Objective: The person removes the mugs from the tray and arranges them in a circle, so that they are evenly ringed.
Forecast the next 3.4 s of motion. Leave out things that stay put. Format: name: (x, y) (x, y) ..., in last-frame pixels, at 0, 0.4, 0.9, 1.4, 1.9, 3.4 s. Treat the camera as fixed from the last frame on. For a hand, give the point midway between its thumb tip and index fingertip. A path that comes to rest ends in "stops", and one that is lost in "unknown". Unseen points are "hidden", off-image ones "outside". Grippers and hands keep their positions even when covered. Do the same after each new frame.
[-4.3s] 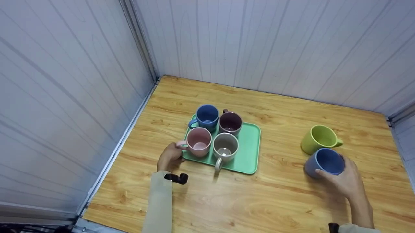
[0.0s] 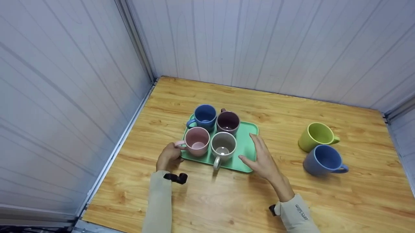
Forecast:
beige mug: (223, 146) (223, 146) (223, 146) (224, 146) (224, 146) (252, 154)
right hand: (243, 143) (234, 144) (225, 145) (222, 143) (221, 143) (250, 151)

